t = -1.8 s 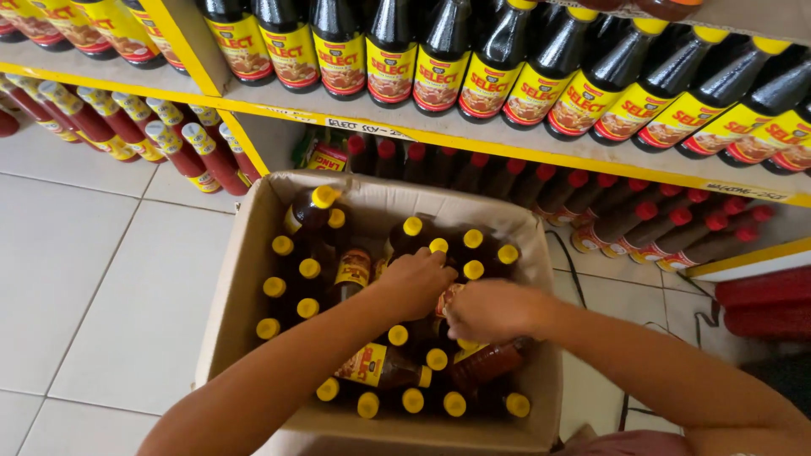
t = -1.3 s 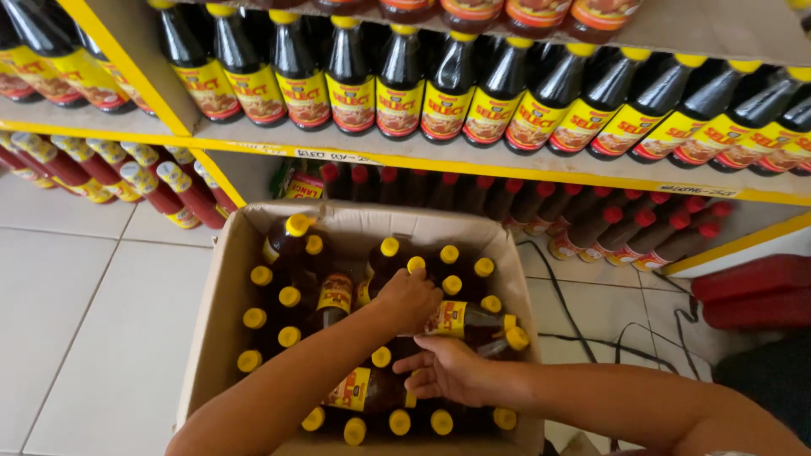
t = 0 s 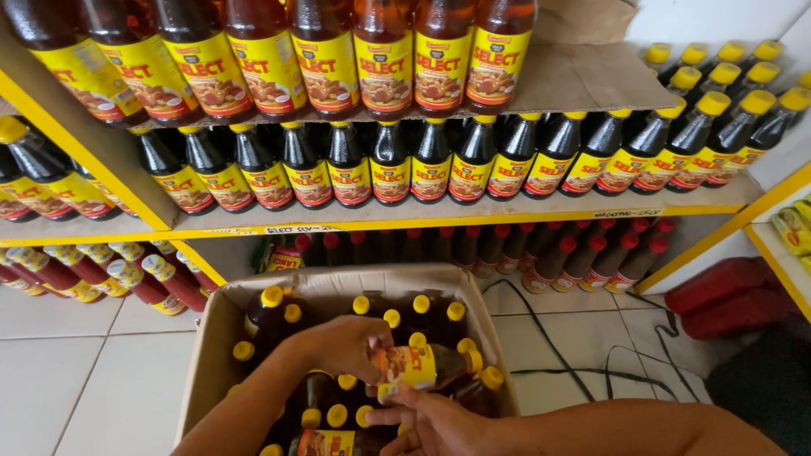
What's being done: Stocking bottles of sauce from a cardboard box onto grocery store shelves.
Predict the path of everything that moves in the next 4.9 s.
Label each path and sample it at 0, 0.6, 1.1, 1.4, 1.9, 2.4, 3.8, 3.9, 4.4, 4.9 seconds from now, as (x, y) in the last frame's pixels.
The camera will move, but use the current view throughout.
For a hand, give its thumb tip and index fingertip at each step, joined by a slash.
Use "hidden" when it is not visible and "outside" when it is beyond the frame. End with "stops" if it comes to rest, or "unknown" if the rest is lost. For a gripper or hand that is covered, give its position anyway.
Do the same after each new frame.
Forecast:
amber sauce bottle with yellow cap and label: (419, 367) (469, 211) (648, 73) (695, 15) outside outside (608, 5) outside outside outside
left hand: (377, 383)/(384, 349) (446, 275)/(435, 229) (566, 132)/(576, 75) (613, 68)/(633, 0) (580, 55)/(567, 32) (565, 45)/(553, 19) (579, 71)/(555, 33) (578, 75)/(559, 29) (576, 98)/(565, 31) (611, 107)/(559, 20)
right hand: (401, 383)/(377, 403) (473, 255)/(460, 229) (575, 130)/(613, 85) (620, 57)/(656, 23) (593, 20)/(584, 22) (577, 13)/(580, 4) (586, 56)/(615, 16) (584, 40)/(609, 1) (567, 36)/(577, 10) (555, 35)/(571, 3)

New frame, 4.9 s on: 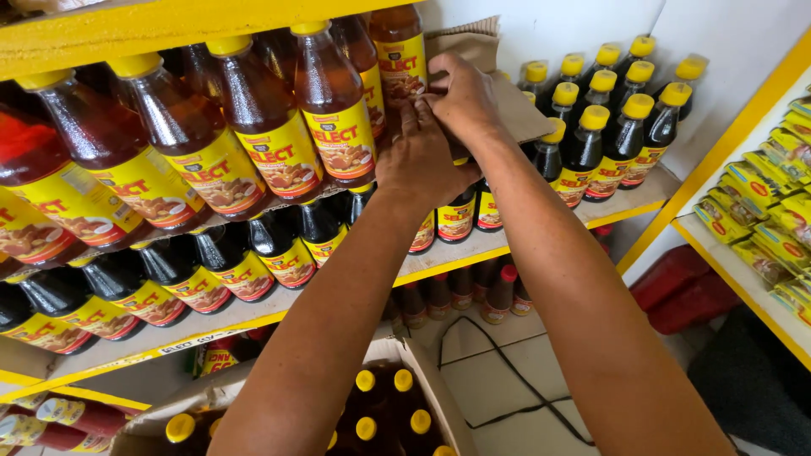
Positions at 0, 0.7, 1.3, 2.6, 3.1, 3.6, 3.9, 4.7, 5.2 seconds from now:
amber sauce bottle with yellow cap and label: (400, 57) (398, 59) (407, 82) stops
amber sauce bottle with yellow cap and label: outside outside outside outside outside outside outside (480, 260) (485, 109)
left hand: (482, 173)/(411, 94) (475, 188)/(423, 103) (453, 221)/(431, 154) outside outside outside outside (433, 309)/(399, 266) (470, 174)/(437, 136)
right hand: (424, 98)/(430, 66) (420, 96)/(426, 76) (431, 133)/(431, 109) outside outside outside outside (449, 302)/(456, 255) (483, 157)/(493, 104)

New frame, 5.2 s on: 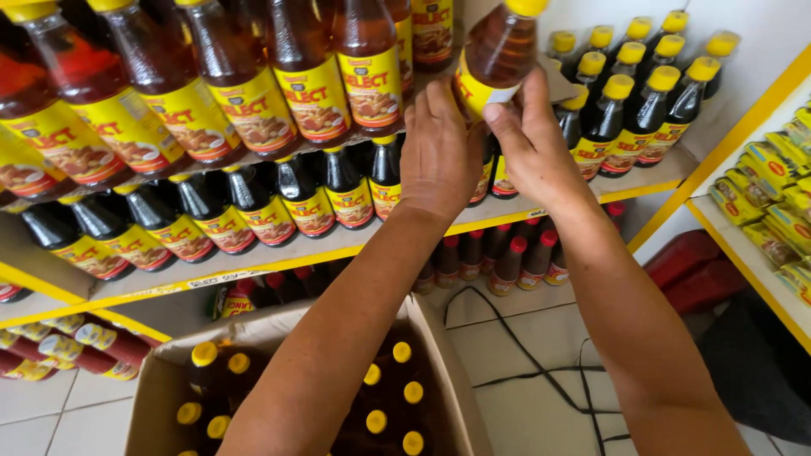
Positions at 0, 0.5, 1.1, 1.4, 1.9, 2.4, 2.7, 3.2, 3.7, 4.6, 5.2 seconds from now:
amber sauce bottle with yellow cap and label: (494, 61) (479, 52) (461, 40) (455, 44) (444, 45) (436, 46) (436, 49) (437, 51) (439, 62) stops
left hand: (477, 124)/(449, 85) (479, 111)/(445, 78) (458, 127)/(426, 68) (457, 146)/(449, 88) (454, 140)/(445, 93) (453, 144)/(439, 90) (454, 155)/(437, 101) (457, 142)/(444, 98) (401, 278)/(393, 271) outside/(262, 445) (251, 442)/(244, 434)
right hand: (489, 105)/(502, 56) (484, 88)/(498, 41) (471, 77)/(484, 29) (471, 88)/(484, 48) (460, 89)/(474, 55) (453, 84)/(462, 62) (453, 88)/(463, 72) (459, 97)/(461, 70) (414, 236)/(403, 213) (261, 431)/(236, 427) (251, 425)/(256, 406)

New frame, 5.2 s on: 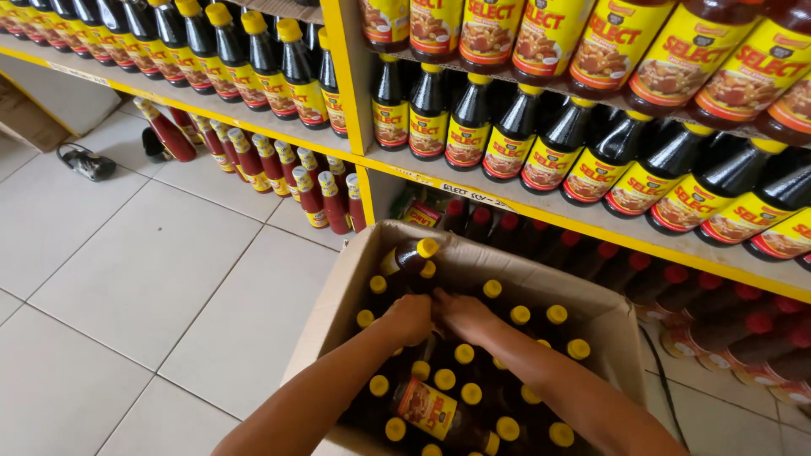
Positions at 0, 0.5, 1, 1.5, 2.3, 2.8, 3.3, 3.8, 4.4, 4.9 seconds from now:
amber sauce bottle with yellow cap and label: hidden (446, 327) (476, 308) (587, 284) outside outside outside outside outside outside
left hand: (429, 325)/(421, 315) (424, 328)/(438, 299) (457, 324)/(472, 283) (573, 322)/(570, 261) outside outside outside outside outside (619, 244)/(632, 232)
right hand: (433, 313)/(436, 300) (459, 330)/(437, 302) (485, 329)/(478, 286) (568, 317)/(576, 279) outside outside outside outside outside outside

